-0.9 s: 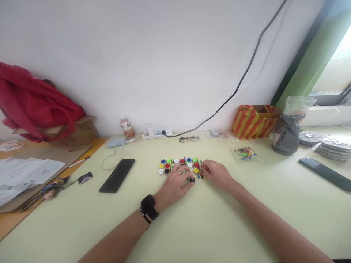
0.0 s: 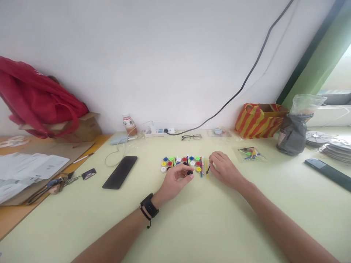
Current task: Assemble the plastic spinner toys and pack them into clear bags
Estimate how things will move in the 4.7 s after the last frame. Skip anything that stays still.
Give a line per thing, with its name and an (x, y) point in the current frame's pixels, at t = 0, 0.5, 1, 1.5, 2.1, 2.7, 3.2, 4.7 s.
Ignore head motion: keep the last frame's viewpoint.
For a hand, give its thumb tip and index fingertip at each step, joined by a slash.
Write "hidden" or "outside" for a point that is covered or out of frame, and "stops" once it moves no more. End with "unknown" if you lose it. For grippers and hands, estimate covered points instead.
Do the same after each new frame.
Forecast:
black round spinner base: (190, 172) (192, 174) (195, 175) (195, 178) (197, 178) (196, 176) stops
black spinner arrow: (208, 169) (206, 165) (194, 176) (192, 179) (198, 182) (198, 178) stops
left hand: (194, 176)/(195, 172) (197, 181)/(197, 172) (199, 180)/(201, 173) (196, 183)/(199, 180) (197, 183)/(197, 177) (196, 180)/(193, 175) (196, 180)/(195, 175) (195, 177)/(194, 173)
right hand: (212, 164)/(211, 167) (209, 167)/(210, 170) (201, 177)/(197, 174) (200, 181)/(201, 180) (206, 170)/(202, 161) (205, 170)/(213, 183) (200, 178)/(197, 171) (203, 179)/(201, 183)

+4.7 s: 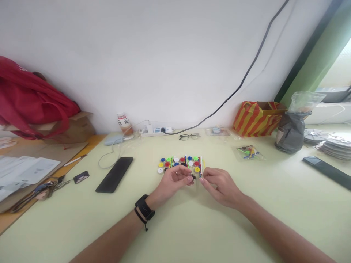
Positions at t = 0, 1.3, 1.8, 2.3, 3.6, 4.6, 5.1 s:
black round spinner base: (194, 177) (221, 159) stops
black spinner arrow: (196, 180) (220, 157) stops
yellow round spinner base: (197, 169) (197, 169) (197, 169) hidden (192, 176) (195, 180) (196, 183)
yellow spinner arrow: (205, 164) (205, 164) (205, 164) (205, 164) (194, 181) (201, 180) (201, 180)
left hand: (193, 178)/(192, 174) (196, 190)/(204, 177) (198, 193)/(203, 175) (196, 190)/(203, 178) (196, 182)/(195, 174) (197, 186)/(198, 180) (198, 187)/(197, 186)
right hand: (202, 180)/(200, 184) (223, 161)/(225, 165) (224, 159)/(223, 161) (218, 160)/(216, 159) (203, 178)/(195, 174) (200, 183)/(202, 180) (200, 184)/(201, 180)

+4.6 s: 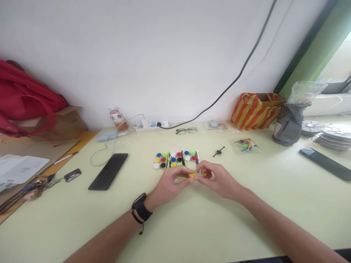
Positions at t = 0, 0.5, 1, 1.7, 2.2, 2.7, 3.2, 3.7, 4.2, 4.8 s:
yellow round spinner base: (191, 175) (192, 178) (193, 176) (193, 175) (193, 176) (193, 175) (193, 176) (218, 163) (216, 157) (216, 156)
yellow spinner arrow: (197, 175) (197, 176) (195, 182) (194, 176) (193, 181) (194, 176) (195, 178) (217, 162) (214, 156) (215, 155)
right hand: (196, 178)/(198, 175) (196, 179)/(197, 175) (202, 172)/(196, 164) (197, 177)/(201, 182) (201, 171)/(197, 159) (195, 177)/(201, 183) (194, 177)/(198, 185) (221, 166)/(225, 170) (219, 160)/(221, 163) (213, 158)/(211, 158)

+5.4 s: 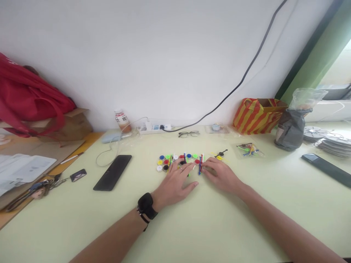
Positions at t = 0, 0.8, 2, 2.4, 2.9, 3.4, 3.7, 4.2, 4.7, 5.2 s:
white round spinner base: (191, 162) (196, 178) (189, 171) (193, 174) (194, 177) (196, 181) (196, 175) (196, 175) (196, 176) (198, 181)
white spinner arrow: (203, 165) (205, 165) (206, 159) (197, 175) (198, 175) (198, 183) (198, 181) (199, 180) (198, 178) (202, 183)
left hand: (197, 185)/(197, 166) (195, 186)/(201, 179) (195, 178)/(192, 170) (197, 180)/(198, 173) (196, 181)/(196, 177) (198, 183)/(199, 182) (196, 179)/(194, 175) (195, 178)/(193, 174) (197, 181)/(194, 177) (200, 186)/(199, 179)
right hand: (206, 170)/(201, 170) (207, 169)/(204, 168) (210, 164)/(204, 163) (201, 175)/(196, 174) (202, 175)/(197, 172) (203, 174)/(198, 167) (207, 173)/(201, 169) (205, 174)/(214, 190) (199, 179)/(202, 183) (201, 178)/(207, 185)

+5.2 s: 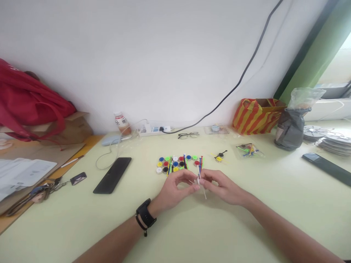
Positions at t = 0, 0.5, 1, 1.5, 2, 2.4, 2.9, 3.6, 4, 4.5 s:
white round spinner base: (197, 182) (216, 169) (218, 166) (220, 163) (221, 160) stops
white spinner arrow: (201, 184) (215, 167) (218, 165) (221, 163) (224, 162) stops
red spinner arrow: (201, 162) (201, 162) (201, 162) (201, 162) (201, 163) (201, 164) (201, 166) (203, 159) (207, 158) (207, 155)
left hand: (199, 187)/(198, 180) (194, 180)/(195, 181) (191, 182)/(195, 178) (192, 183)/(198, 176) (191, 179)/(197, 175) (189, 177)/(194, 179) (189, 175)/(193, 174) (189, 178)/(193, 179) (201, 196)/(204, 178) (201, 195)/(206, 181)
right hand: (201, 179)/(207, 186) (219, 163)/(221, 169) (220, 160)/(222, 163) (203, 173)/(196, 163) (196, 175)/(190, 159) (193, 179)/(188, 162) (205, 164)/(200, 161) (207, 162)/(205, 164) (211, 157)/(210, 159) (210, 158)/(209, 157)

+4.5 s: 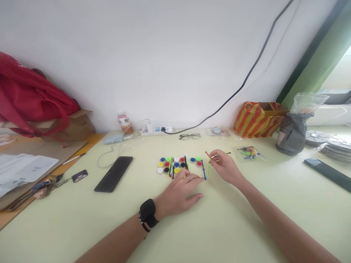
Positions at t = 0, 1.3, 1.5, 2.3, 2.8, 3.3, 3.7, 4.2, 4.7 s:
red round spinner base: (199, 164) (199, 164) (199, 164) (196, 185) (198, 192) (192, 176) (193, 177) (194, 180) (193, 180)
red spinner arrow: (210, 157) (208, 159) (208, 160) (206, 181) (205, 167) (194, 176) (194, 178) (197, 179) (197, 179)
blue spinner arrow: (203, 170) (207, 168) (207, 167) (207, 161) stops
left hand: (202, 197)/(207, 183) (193, 184)/(198, 178) (192, 184)/(197, 177) (195, 189)/(197, 179) (198, 195)/(198, 193) (197, 184)/(196, 175) (195, 182)/(197, 176) (193, 185)/(195, 181) (196, 185)/(197, 181)
right hand: (211, 160)/(211, 159) (208, 165)/(206, 168) (208, 165)/(206, 168) (207, 184)/(207, 188) (205, 169)/(206, 173) (202, 174)/(204, 173) (199, 179)/(200, 181) stops

